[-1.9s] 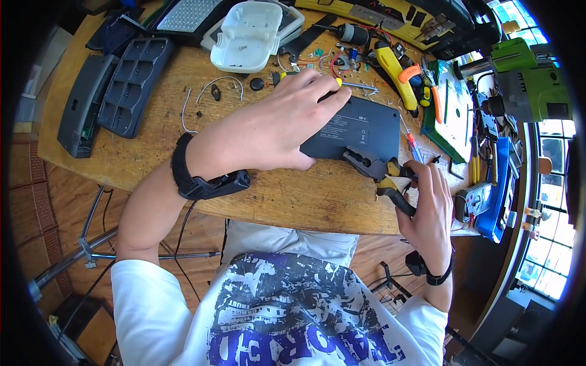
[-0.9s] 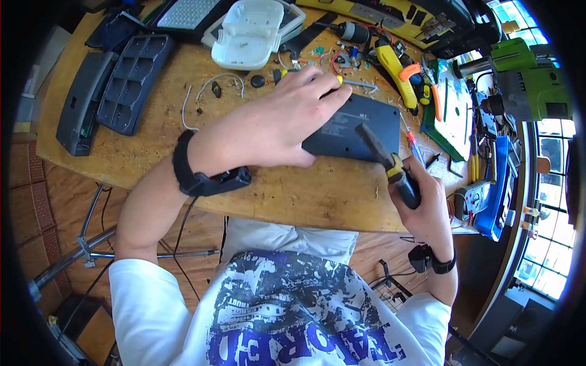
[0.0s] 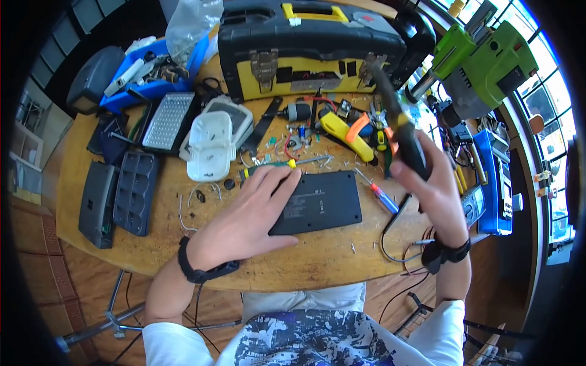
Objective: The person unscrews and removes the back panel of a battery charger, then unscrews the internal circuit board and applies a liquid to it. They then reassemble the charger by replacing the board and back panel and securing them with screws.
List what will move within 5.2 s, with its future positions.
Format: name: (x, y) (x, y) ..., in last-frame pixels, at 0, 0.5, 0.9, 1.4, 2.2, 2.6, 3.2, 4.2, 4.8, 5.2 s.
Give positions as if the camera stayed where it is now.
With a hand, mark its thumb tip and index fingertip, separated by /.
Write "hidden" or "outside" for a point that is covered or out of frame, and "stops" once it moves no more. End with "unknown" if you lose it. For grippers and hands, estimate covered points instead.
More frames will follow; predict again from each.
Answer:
black and yellow pliers: (401, 120) (350, 21) (337, 17) (349, 22) (337, 21) stops
left hand: (291, 240)/(299, 171) (297, 239)/(300, 174) (295, 237)/(298, 175) (292, 238)/(299, 175) (291, 251)/(303, 186) (284, 234)/(290, 182) (137, 73)/(139, 66) (149, 72)/(155, 65) (147, 64)/(150, 61) (156, 72)/(158, 67)
right hand: (389, 167)/(395, 145) (346, 39)/(367, 20) (333, 32)/(346, 14) (336, 31)/(347, 6) (313, 165)/(314, 159) (318, 163)/(320, 158) (352, 166)/(350, 161) (355, 165)/(352, 161) unknown

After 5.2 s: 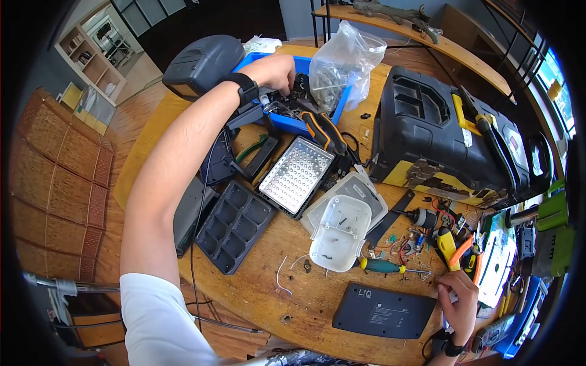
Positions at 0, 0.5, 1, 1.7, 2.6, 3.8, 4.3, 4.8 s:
small blue and red screwdriver: hidden hidden hidden hidden hidden (446, 314) (455, 300) hidden
small silver screw: hidden hidden hidden (343, 108) hidden (388, 334) stops
left hand: (284, 93)/(287, 87) (283, 96)/(283, 89) (286, 94)/(287, 89) (340, 112)/(341, 110) (385, 334)/(390, 333) (384, 335)/(388, 331) stops
right hand: (442, 287)/(443, 282) (442, 289)/(442, 283) (441, 291)/(441, 284) (443, 294)/(443, 287) (437, 305)/(440, 298) (441, 313)/(452, 310) (452, 298)/(457, 294) (429, 281)/(435, 272)

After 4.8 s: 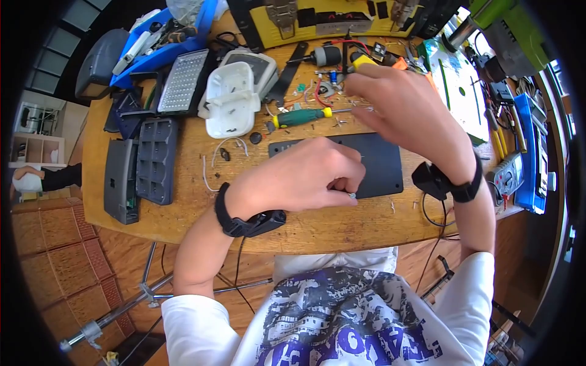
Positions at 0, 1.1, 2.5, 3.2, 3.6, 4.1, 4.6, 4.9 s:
green and yellow screwdriver: (327, 113) (386, 175) (376, 193) (389, 104) (394, 102) (396, 102) stops
left hand: (350, 202)/(342, 191) (349, 200)/(340, 188) (347, 201)/(341, 189) (299, 108)/(302, 96) (337, 117)/(336, 107) (350, 130)/(346, 122) (342, 195)/(349, 188) (345, 196)/(349, 188)
right hand: (363, 107)/(363, 93) (411, 173)/(427, 123) (378, 193)/(413, 167) (413, 108)/(422, 91) (416, 106)/(418, 82) (422, 106)/(421, 80) (422, 111)/(423, 86) (422, 112)/(424, 85)

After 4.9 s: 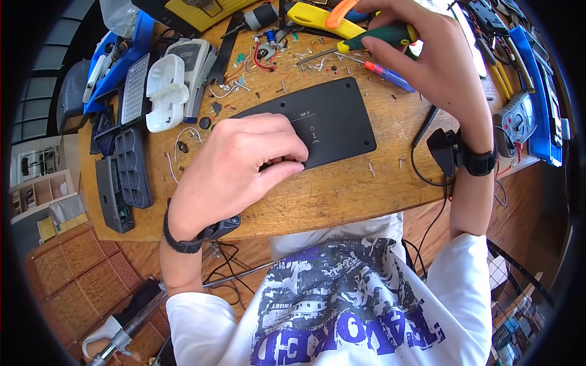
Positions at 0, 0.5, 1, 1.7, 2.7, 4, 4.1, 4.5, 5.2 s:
green and yellow screwdriver: (344, 47) (343, 47) (330, 133) (317, 149) (303, 154) (268, 169) (247, 181) (262, 172) (263, 171)
small silver screw: (302, 164) (300, 162) (296, 164) (289, 166) (286, 166) (282, 169) (273, 172) (279, 171) (283, 170)
left hand: (295, 166)/(295, 157) (296, 178)/(290, 152) (291, 171)/(284, 83) (292, 169)/(277, 86) unknown
right hand: (374, 43)/(368, 10) (371, 45)/(367, 11) (393, 130)/(389, 64) (349, 160)/(349, 110) (337, 174)/(333, 125) (290, 177)/(270, 136) (263, 184)/(245, 140) (284, 175)/(264, 138) (270, 164)/(258, 122)

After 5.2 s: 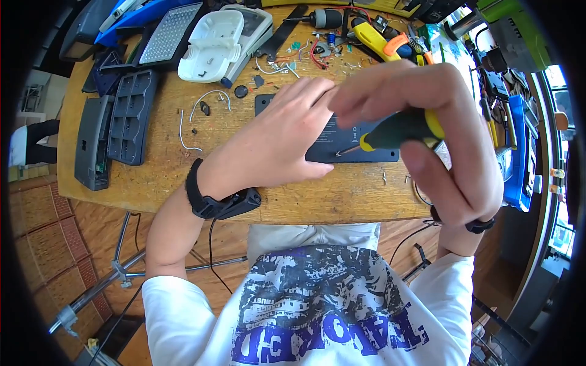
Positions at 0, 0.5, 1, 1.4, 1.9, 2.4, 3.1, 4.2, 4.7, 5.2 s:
green and yellow screwdriver: (368, 143) (387, 132) (372, 140) (371, 145) (370, 139) (371, 141) (385, 120) (379, 137) (397, 121) (401, 106)
small silver screw: (338, 155) (341, 154) hidden hidden hidden hidden hidden hidden hidden (286, 66)
left hand: (325, 160)/(341, 88) (330, 163)/(346, 90) (356, 160)/(364, 134) (354, 160)/(364, 140) (352, 156)/(364, 132) (348, 160)/(360, 136) (356, 154)/(366, 134) (349, 160)/(351, 140) (335, 158)/(335, 147) (282, 64)/(280, 59)
right hand: (373, 139)/(388, 103) (331, 141)/(368, 109) (401, 166)/(385, 104) (356, 170)/(386, 113) (372, 174)/(376, 92) (359, 168)/(375, 102) (349, 146)/(390, 89) (382, 130)/(394, 87) (413, 91)/(415, 59) (413, 71)/(416, 49)

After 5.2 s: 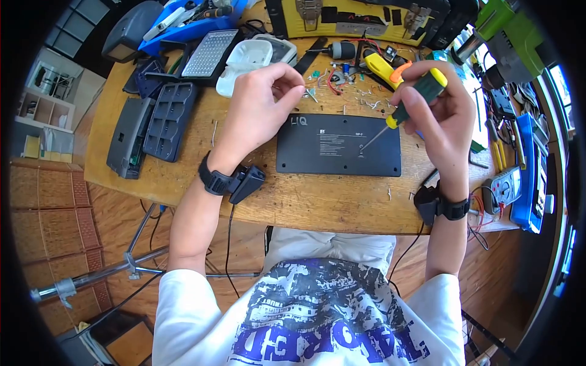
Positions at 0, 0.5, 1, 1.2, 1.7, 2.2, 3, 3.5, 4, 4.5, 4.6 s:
green and yellow screwdriver: (393, 121) (404, 86) (393, 88) (391, 88) (395, 86) (410, 83) (435, 99) (425, 100) (420, 98) (404, 126) (399, 135)
small silver screw: (305, 91) (317, 95) (320, 95) (319, 94) hidden hidden hidden hidden hidden hidden hidden
small silver screw: hidden hidden hidden hidden hidden hidden (360, 116) (353, 116) (352, 114) (349, 146) (353, 157)
left hand: (302, 89)/(300, 85) (311, 94)/(309, 89) (312, 98)/(311, 92) (313, 99)/(312, 92) (320, 105)/(323, 94) (360, 104)/(363, 96) (359, 126)/(358, 94) (350, 126)/(356, 96) (348, 122)/(353, 96) (344, 152)/(358, 135) (345, 159)/(361, 145)
right hand: (400, 90)/(404, 72) (418, 71)/(423, 63) (401, 78)/(409, 66) (400, 79)/(407, 67) (404, 75)/(412, 64) (422, 69)/(428, 62) (486, 89)/(464, 63) (476, 90)/(457, 62) (467, 85)/(451, 59) (435, 115)/(426, 76) (419, 125)/(412, 86)

